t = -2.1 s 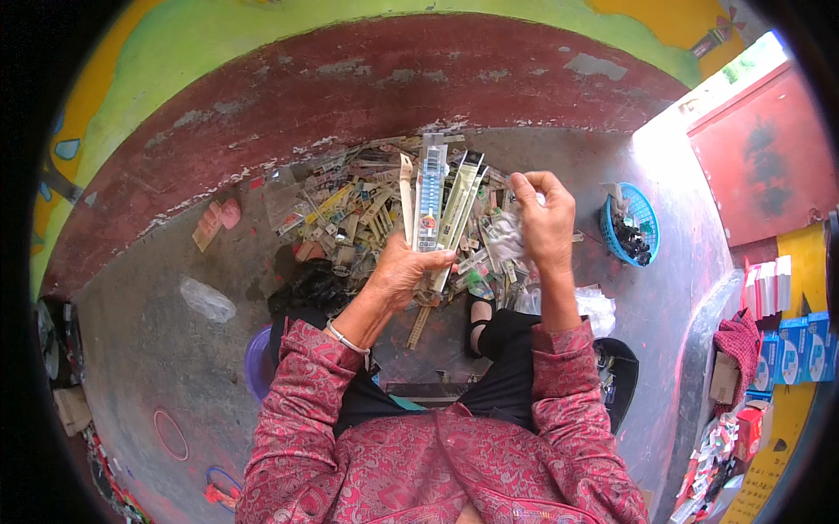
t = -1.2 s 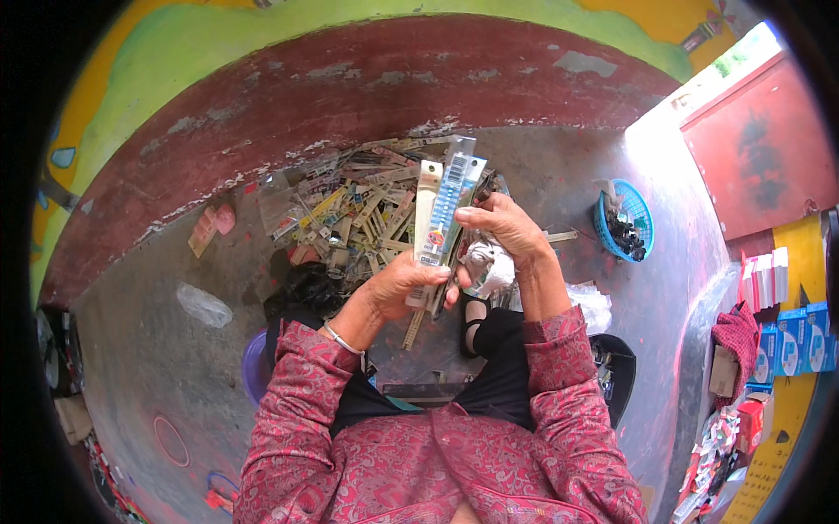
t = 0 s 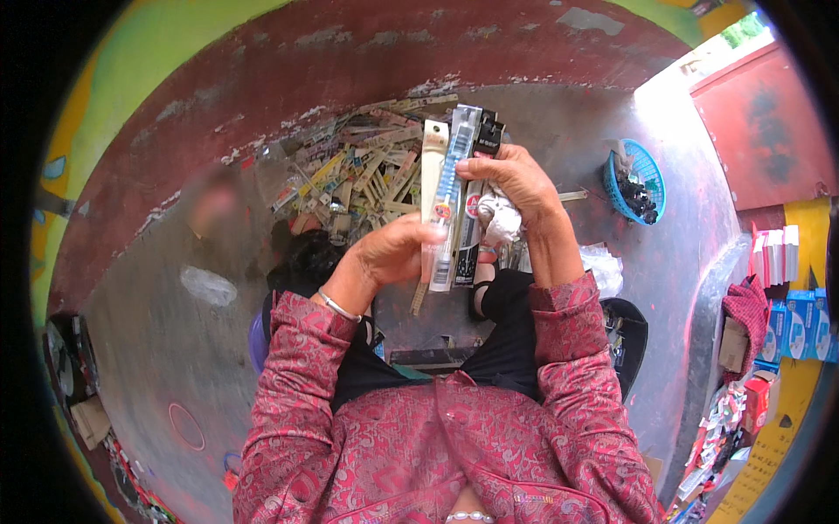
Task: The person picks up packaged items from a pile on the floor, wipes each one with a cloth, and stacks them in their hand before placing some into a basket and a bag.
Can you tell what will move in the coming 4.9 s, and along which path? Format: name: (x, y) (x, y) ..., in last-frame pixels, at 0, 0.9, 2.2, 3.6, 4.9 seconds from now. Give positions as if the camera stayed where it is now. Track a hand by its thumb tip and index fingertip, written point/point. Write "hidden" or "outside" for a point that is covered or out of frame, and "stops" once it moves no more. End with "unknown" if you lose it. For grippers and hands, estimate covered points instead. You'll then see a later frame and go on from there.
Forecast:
bundle of slim packets with blue, black and cream tops: (455, 199) (456, 218) (444, 168) (395, 185) (439, 206)
white wiping cloth: (499, 217) (523, 167) (469, 223) (520, 160) (488, 227)
left hand: (445, 229)/(485, 217) (461, 257)/(481, 238) (428, 215)/(420, 179) (418, 196)/(425, 169) (411, 185)/(462, 221)
right hand: (460, 168)/(458, 165) (547, 89)/(552, 96) (442, 164)/(444, 174) (549, 105)/(545, 117) (436, 176)/(436, 169)

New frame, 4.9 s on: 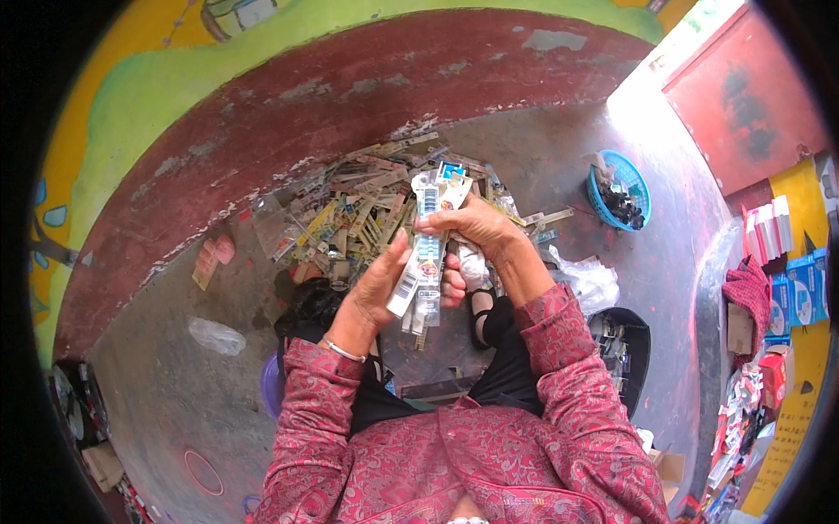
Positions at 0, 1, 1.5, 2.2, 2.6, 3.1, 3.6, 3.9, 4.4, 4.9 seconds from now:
bundle of slim packets with blue, black and cream tops: (429, 246) (407, 173) (408, 158) (494, 157) (487, 195) (610, 292) (543, 327) (556, 324) (580, 328) (594, 302)
white wiping cloth: (472, 262) (401, 259) (422, 200) (493, 198) (436, 230) (434, 208) (433, 236) stops
clear plastic bag of packets: hidden (532, 299) (532, 299) (532, 299) (532, 299) (532, 299) (532, 299) (535, 303) (540, 309) (551, 289)
left hand: (401, 230)/(452, 257) (387, 231)/(385, 230) (410, 227)/(401, 219) (401, 193)/(387, 176) (444, 206)/(450, 210) (437, 200)/(448, 192) (518, 296)/(526, 295) (542, 288)/(547, 289) (539, 292)/(545, 283) (545, 291)/(534, 287)
right hand: (422, 220)/(422, 213) (395, 237)/(398, 235) (401, 199)/(406, 198) (482, 152)/(474, 152) (476, 195)/(468, 197) (601, 287)/(593, 290) (532, 335)/(527, 329) (546, 330)/(542, 327) (571, 323)/(567, 321) (578, 283)/(577, 284)

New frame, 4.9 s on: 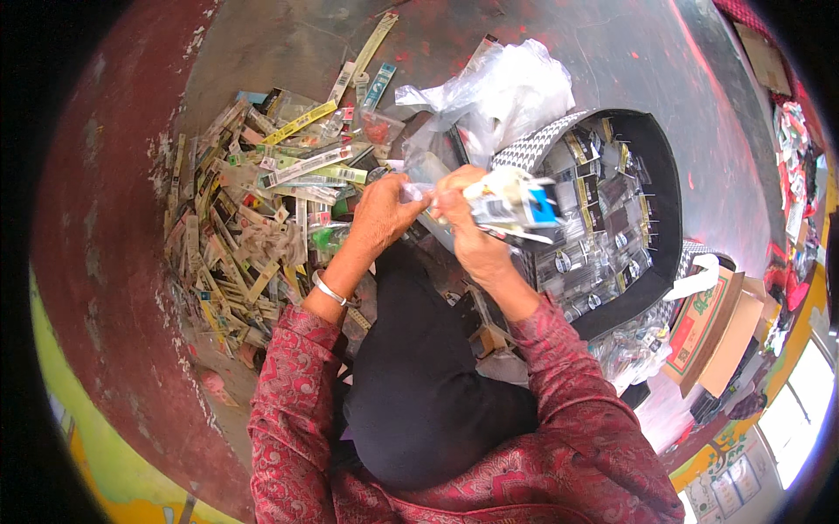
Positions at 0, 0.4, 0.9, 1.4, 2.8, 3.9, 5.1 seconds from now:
bundle of slim packets with blue, black and cream tops: (501, 206) (436, 222) (438, 211) (436, 204) hidden hidden hidden
clear plastic bag of packets: (435, 177) (445, 193) (438, 197) (438, 191) (381, 196) stops
bundle of slim yellow, green and teal packets: hidden hidden hidden hidden hidden (315, 142) (295, 178)
left hand: (424, 198)/(407, 198) (412, 185)/(407, 202) (396, 181)/(404, 190) (395, 207)/(391, 192) (243, 394)/(247, 376) (250, 408)/(254, 392) (256, 404)/(263, 390)
right hand: (438, 197)/(439, 193) (432, 225)/(439, 215) (453, 234)/(453, 212) (445, 229)/(460, 189) (313, 185)/(336, 179) (325, 149)/(334, 142) (305, 195)/(317, 175)

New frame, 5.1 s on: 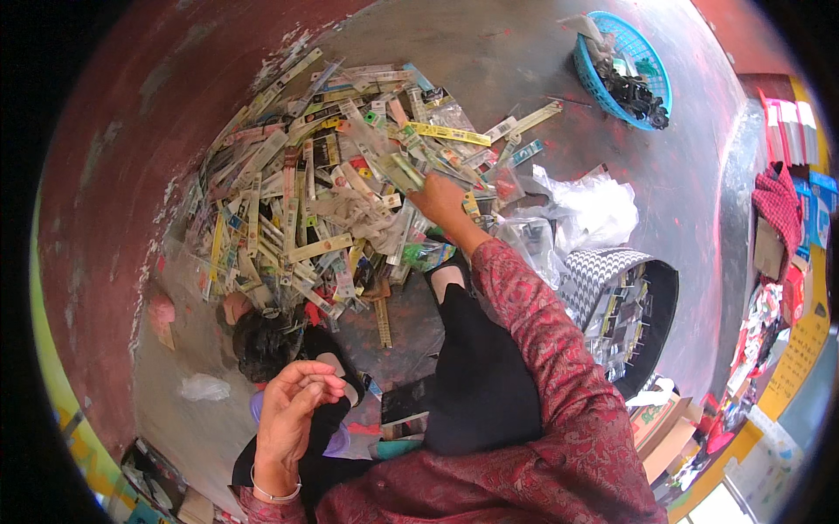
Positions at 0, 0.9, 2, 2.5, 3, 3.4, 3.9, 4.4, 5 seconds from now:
bundle of slim yellow, green and teal packets: (408, 174) (454, 147) (469, 156) (345, 241) (439, 162) (430, 156) (424, 160) (432, 125) (399, 152)
clear packet with dark contents: hidden hidden (423, 180) (335, 315) (314, 339) (303, 344) stops
left hand: (320, 383)/(327, 368) (322, 385)/(331, 371) (326, 384)/(333, 368) (346, 369)/(319, 317) (328, 345)/(343, 330) (306, 339)/(324, 330) (308, 344)/(328, 339) stops
right hand: (409, 195)/(428, 186) (447, 165)/(465, 157) (451, 164)/(448, 152) (326, 251)/(324, 240) (414, 160)/(413, 170) (429, 173)/(442, 171) (432, 176)/(439, 169) (438, 141)/(448, 133) (417, 165)/(428, 161)

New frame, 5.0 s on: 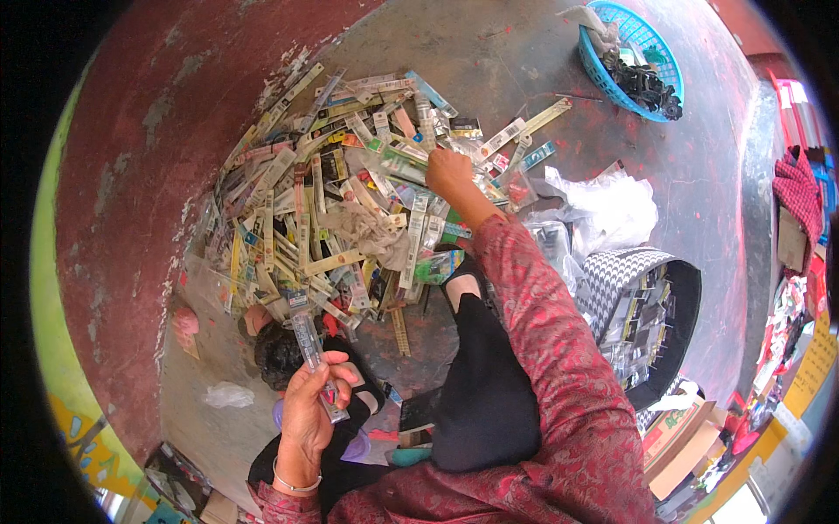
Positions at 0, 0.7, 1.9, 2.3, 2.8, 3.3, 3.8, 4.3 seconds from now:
white wiping cloth: (367, 233) (367, 233) (367, 233) (367, 233) (314, 308) (228, 470) (208, 392) (337, 503)
bundle of slim yellow, green and teal packets: (406, 164) (467, 180) (206, 379) (189, 414) (261, 387) (221, 389) (250, 450) (232, 424)
left hand: (322, 363)/(340, 357) (324, 365)/(324, 340) (231, 390)/(233, 359) (184, 407)/(196, 392) (294, 426)/(290, 389) (280, 436)/(285, 397) (267, 481)/(277, 425) (212, 440)/(233, 388)
right hand: (426, 176)/(437, 170) (456, 168)/(446, 167) (169, 405)/(199, 360) (302, 212)/(299, 195) (344, 209)/(346, 195) (247, 477)/(210, 459) (230, 366)/(188, 293) (249, 487)/(279, 474)

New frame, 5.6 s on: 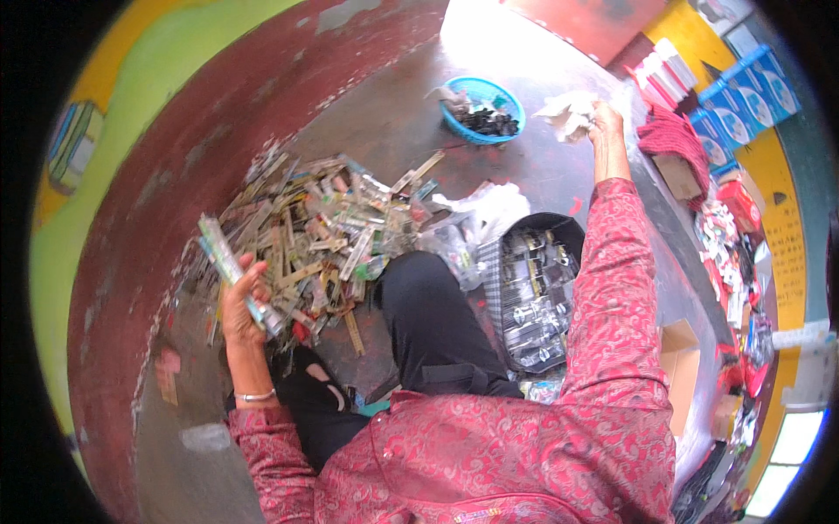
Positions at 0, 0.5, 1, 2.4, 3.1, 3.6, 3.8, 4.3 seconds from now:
white wiping cloth: (569, 115) (554, 104) (472, 116) (219, 271) (300, 280) (275, 234) (221, 269) (245, 223)
bundle of slim yellow, green and teal packets: (239, 275) (256, 262) (304, 193) (258, 295) (264, 268) (257, 286) (264, 283) (276, 285)
left hand: (253, 273)/(248, 258) (267, 255)/(265, 249) (332, 198)/(325, 177) (281, 294)/(281, 275) (287, 297)/(290, 282) (264, 295)/(274, 268) (282, 292)/(280, 267) (287, 299)/(288, 270)
right hand: (588, 91)/(583, 91) (577, 91)/(568, 87) (479, 82)/(454, 86) (233, 246)/(230, 237) (252, 252)/(261, 247) (274, 185)/(278, 192) (246, 238)/(245, 228) (270, 186)/(277, 179)

